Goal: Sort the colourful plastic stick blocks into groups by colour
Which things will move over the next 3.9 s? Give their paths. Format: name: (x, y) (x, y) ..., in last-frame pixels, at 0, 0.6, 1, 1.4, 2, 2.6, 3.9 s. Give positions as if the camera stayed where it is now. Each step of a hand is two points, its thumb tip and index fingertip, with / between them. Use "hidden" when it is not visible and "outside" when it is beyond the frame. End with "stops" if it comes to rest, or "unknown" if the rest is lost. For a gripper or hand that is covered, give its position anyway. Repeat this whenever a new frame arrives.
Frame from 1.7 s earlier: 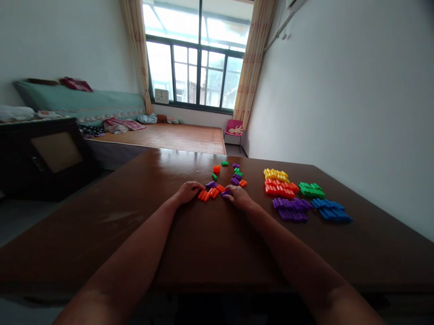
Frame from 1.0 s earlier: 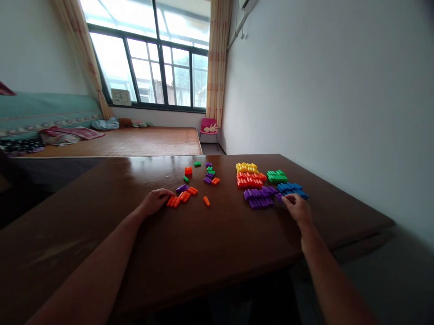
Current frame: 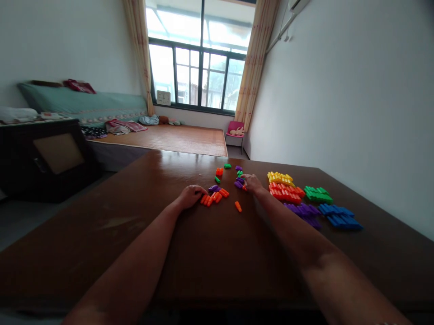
purple stick block: (241, 181) (264, 181) (329, 218) (326, 221) hidden hidden hidden
purple stick block: (238, 184) (238, 184) (238, 184) (238, 184) (234, 189) (289, 196) hidden
right hand: (243, 183)/(240, 179) (265, 185)/(267, 182) (332, 220)/(336, 220) (334, 218)/(330, 218) (236, 190)/(234, 189) (286, 201)/(287, 195) (217, 188)/(213, 185)

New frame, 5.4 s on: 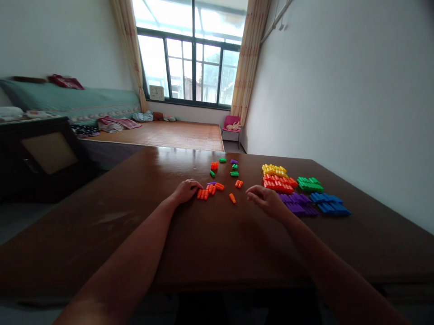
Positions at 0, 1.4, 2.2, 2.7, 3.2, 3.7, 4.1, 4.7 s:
purple stick block: (212, 184) (308, 207) hidden hidden hidden hidden hidden hidden
purple stick block: (234, 162) (234, 162) (234, 162) (229, 160) (282, 177) (308, 206) hidden hidden
orange two-stick block: (239, 183) (239, 183) (239, 183) (239, 183) (239, 183) (239, 183) (239, 183) (267, 174)
right hand: (249, 195)/(247, 195) (308, 208)/(308, 209) (236, 162)/(233, 160) (228, 165)/(228, 162) (282, 182)/(283, 177) (312, 208)/(314, 209) (255, 188)/(249, 185) (263, 178)/(265, 176)

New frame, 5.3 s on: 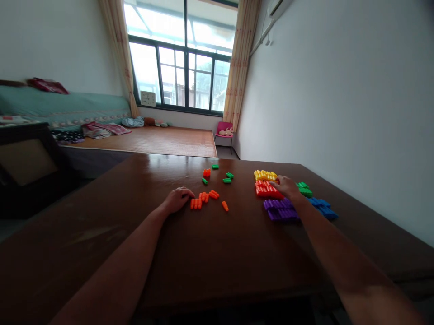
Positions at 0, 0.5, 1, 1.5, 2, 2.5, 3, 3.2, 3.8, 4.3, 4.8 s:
orange three-stick block: (196, 204) (196, 204) (225, 181) (264, 178) (200, 192) (192, 194) (192, 193) (192, 191) (205, 196) (284, 180) (288, 189)
orange stick block: (203, 197) (218, 192) (233, 187) (272, 184) (211, 198) (289, 186) (288, 192) (285, 193) hidden hidden hidden
left hand: (188, 196)/(193, 198) (188, 197)/(195, 198) (188, 196)/(193, 198) (189, 195)/(193, 197) (206, 195)/(208, 188) (198, 192)/(198, 189) (197, 196)/(198, 187) (198, 196)/(198, 184) (204, 202)/(205, 197) stops

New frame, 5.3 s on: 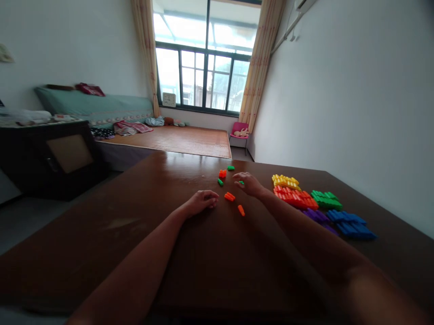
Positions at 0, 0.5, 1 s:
orange stick block: (222, 174) (221, 174) (216, 189)
left hand: (219, 202)/(219, 199) (215, 192)/(215, 187) (219, 195)/(217, 192)
right hand: (236, 182)/(233, 178) (220, 177)/(218, 174) (216, 191)/(218, 187)

